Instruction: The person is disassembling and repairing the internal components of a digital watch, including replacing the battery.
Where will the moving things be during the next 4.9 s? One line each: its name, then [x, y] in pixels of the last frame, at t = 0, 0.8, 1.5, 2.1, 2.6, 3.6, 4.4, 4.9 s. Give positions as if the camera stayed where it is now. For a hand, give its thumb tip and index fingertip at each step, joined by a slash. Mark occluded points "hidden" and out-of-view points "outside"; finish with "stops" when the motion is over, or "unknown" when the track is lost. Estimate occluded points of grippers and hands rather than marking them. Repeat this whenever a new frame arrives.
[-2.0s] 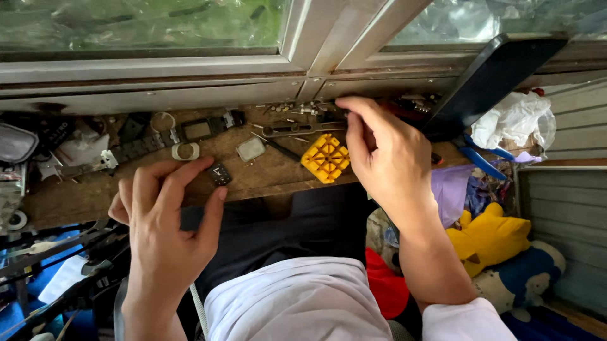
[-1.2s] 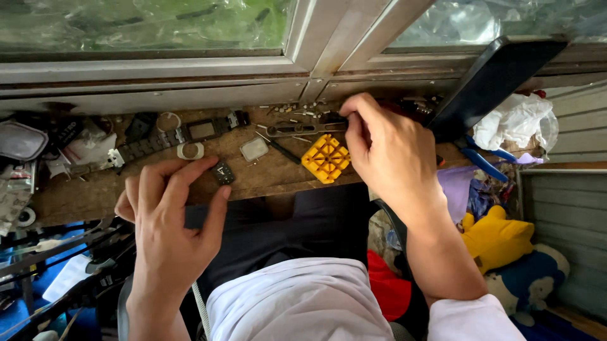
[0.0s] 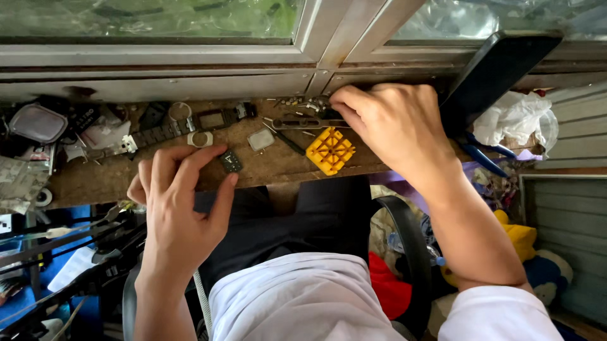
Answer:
small black precision screwdriver: hidden [332, 185] [256, 171] [243, 171] [241, 170] [238, 174] [241, 175] [248, 174]
yellow plastic watch holder block: [330, 151] [321, 147] [337, 139] stops
left hand: [233, 176]/[223, 151] [220, 180]/[214, 156] [216, 182]/[208, 163] [211, 177]/[207, 158] [210, 176]/[208, 162] [217, 176]/[219, 169] [225, 178]/[224, 170] [232, 176]/[233, 169]
right hand: [339, 100]/[343, 103] [321, 190]/[323, 186] [254, 173]/[242, 163] [244, 172]/[244, 170] [244, 170]/[241, 165] [240, 175]/[240, 173] [245, 178]/[243, 171] [250, 177]/[252, 174]

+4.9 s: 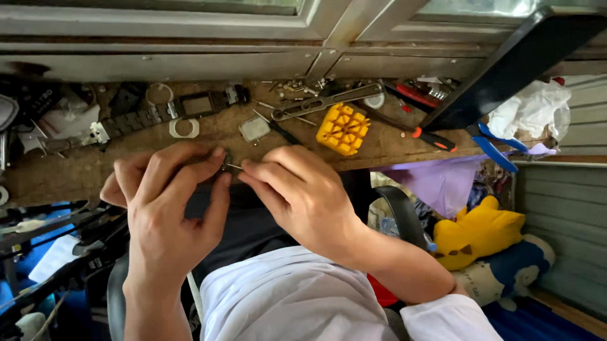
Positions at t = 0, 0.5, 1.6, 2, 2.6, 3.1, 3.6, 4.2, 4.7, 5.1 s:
left hand: [224, 170]/[224, 162] [226, 167]/[224, 161] [226, 168]/[227, 158] [225, 166]/[225, 158] [218, 170]/[216, 156] [216, 170]/[216, 158] [218, 170]/[209, 155] [226, 165]/[200, 142] [224, 165]/[213, 139] [222, 165]/[214, 138]
right hand: [244, 173]/[247, 170] [246, 176]/[249, 168] [249, 174]/[249, 166] [246, 175]/[247, 165] [239, 175]/[240, 168] [238, 174]/[237, 162] [239, 171]/[237, 159] [246, 171]/[244, 161] stops

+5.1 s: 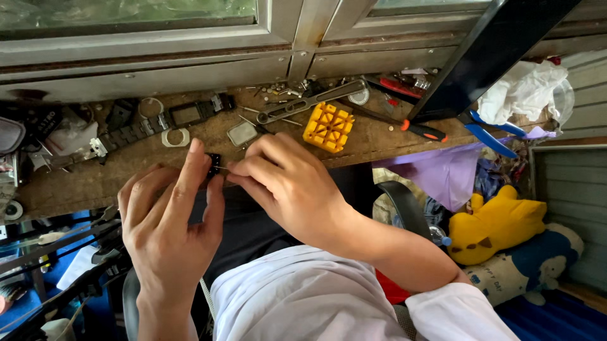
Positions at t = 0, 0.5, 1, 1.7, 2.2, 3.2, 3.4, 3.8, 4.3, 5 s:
small dark digital watch module: [213, 164] [214, 164] [212, 164] [201, 167] [195, 168] stops
left hand: [210, 171]/[196, 146] [212, 170]/[199, 145] [209, 171]/[196, 146] [201, 172]/[184, 148] [196, 174]/[176, 147] [197, 172]/[178, 148] [197, 173]/[179, 147] [196, 172]/[183, 148] stops
right hand: [232, 175]/[231, 167] [230, 175]/[234, 169] [227, 173]/[234, 167] [220, 177]/[222, 169] [219, 177]/[220, 169] [220, 173]/[219, 165] stops

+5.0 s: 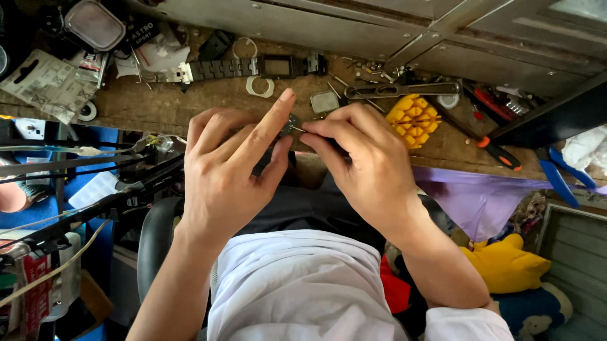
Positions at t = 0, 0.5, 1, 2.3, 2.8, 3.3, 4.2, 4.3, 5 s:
small dark digital watch module: [289, 125] [286, 126] [287, 129] hidden [334, 114] [306, 123] [307, 99] [307, 108] [280, 130]
small black precision screwdriver: [306, 133] [327, 124] [318, 125] [313, 111] [361, 119] [336, 130] [338, 104] [353, 111] [361, 122]
left hand: [281, 129]/[290, 99] [282, 130]/[273, 85] [263, 133]/[243, 76] [264, 133]/[241, 83] [263, 134]/[235, 78] [262, 124]/[245, 72] [251, 123]/[227, 72] [252, 126]/[233, 77] [282, 144]/[278, 117]
right hand: [306, 134]/[307, 126] [317, 132]/[317, 123] [287, 150]/[302, 116] [304, 127]/[301, 95] [330, 127]/[340, 104] [304, 141]/[310, 112] [311, 110]/[307, 95] [319, 116]/[321, 101] [335, 127]/[330, 116]

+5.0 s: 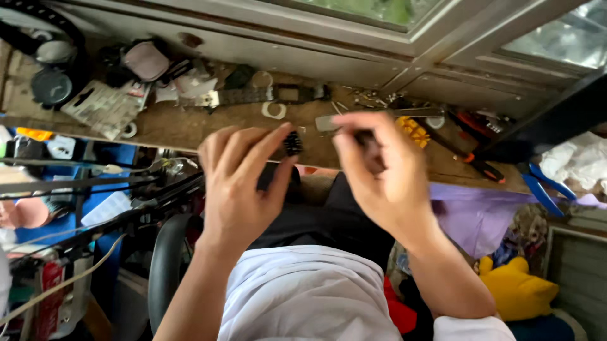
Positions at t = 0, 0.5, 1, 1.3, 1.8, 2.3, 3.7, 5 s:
small dark digital watch module: [293, 143] [331, 168] [349, 166] [352, 169] [348, 176] [341, 174] [341, 179] [337, 182]
small black precision screwdriver: [360, 136] [361, 168] [379, 170] [381, 176] [375, 181] [363, 174] [369, 192] [373, 200]
left hand: [294, 155]/[292, 132] [334, 186]/[330, 143] [357, 195]/[350, 140] [340, 184]/[348, 157] [342, 187]/[349, 165] [332, 185]/[337, 159] [332, 193]/[336, 163] [329, 200]/[324, 167]
right hand: [338, 141]/[334, 132] [348, 171]/[340, 166] [351, 184]/[354, 162] [355, 177]/[366, 163] [361, 178]/[364, 168] [355, 178]/[355, 166] [353, 186]/[353, 178] [353, 193]/[355, 188]

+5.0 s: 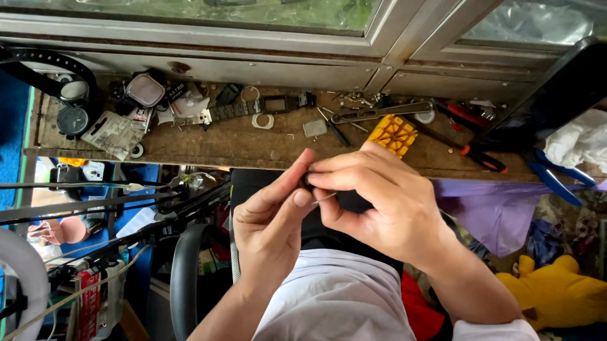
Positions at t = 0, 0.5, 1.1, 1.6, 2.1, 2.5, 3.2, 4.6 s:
small dark digital watch module: [306, 181] [304, 181] [315, 191] [317, 194] [323, 206] [323, 208] [310, 187] [336, 209]
small black precision screwdriver: [334, 195] [330, 202] [347, 191] [341, 185] [342, 204] [341, 204] [388, 164] [382, 191]
round silver battery piece: hidden hidden hidden hidden hidden hidden [364, 171] [359, 205]
left hand: [305, 199]/[299, 168] [300, 198]/[299, 164] [309, 203]/[311, 173] [313, 210]/[302, 157] [317, 219]/[312, 206] [319, 219]/[324, 203] [294, 193]/[302, 156] [329, 221]/[326, 200]
right hand: [314, 189]/[316, 185] [317, 186]/[309, 177] [318, 200]/[316, 184] [321, 198]/[318, 182] [322, 214]/[328, 208] [324, 214]/[333, 208] [353, 187]/[352, 163] [366, 213]/[361, 192]

